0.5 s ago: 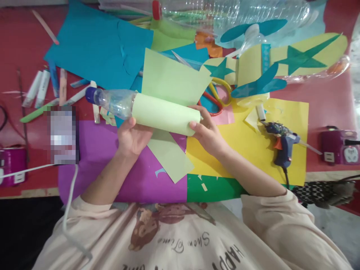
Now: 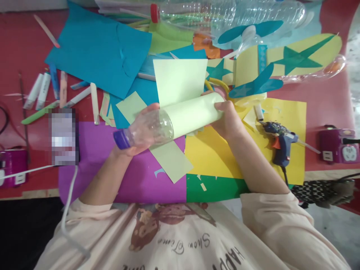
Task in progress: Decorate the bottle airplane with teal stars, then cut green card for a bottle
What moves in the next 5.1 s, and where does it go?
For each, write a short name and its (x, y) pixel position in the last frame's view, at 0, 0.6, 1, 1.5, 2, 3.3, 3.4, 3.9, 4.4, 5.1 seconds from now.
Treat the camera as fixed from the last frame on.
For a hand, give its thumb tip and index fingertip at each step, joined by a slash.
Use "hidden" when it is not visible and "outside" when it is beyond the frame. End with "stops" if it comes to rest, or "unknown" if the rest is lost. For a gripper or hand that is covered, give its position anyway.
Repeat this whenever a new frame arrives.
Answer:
plastic bottle wrapped in light green card: (172, 121) (180, 127) (183, 120) (190, 120) (190, 122) (187, 126) (186, 128) (181, 135) (193, 120) (173, 149)
left hand: (148, 131)/(159, 111) (170, 140)/(179, 123) (176, 138)/(182, 121) (182, 154)/(173, 121) (187, 157)/(181, 119) (166, 134)/(164, 113) (168, 137)/(167, 114) (172, 149)/(176, 115) (190, 161)/(190, 132) (153, 163)/(165, 145)
right hand: (212, 100)/(202, 98) (202, 105)/(198, 91) (191, 116)/(182, 103) (195, 111)/(185, 109) (190, 118)/(183, 109) (187, 122)/(179, 121) (184, 125)/(177, 123) (175, 132)/(174, 128) (193, 115)/(183, 113) (187, 146)/(184, 134)

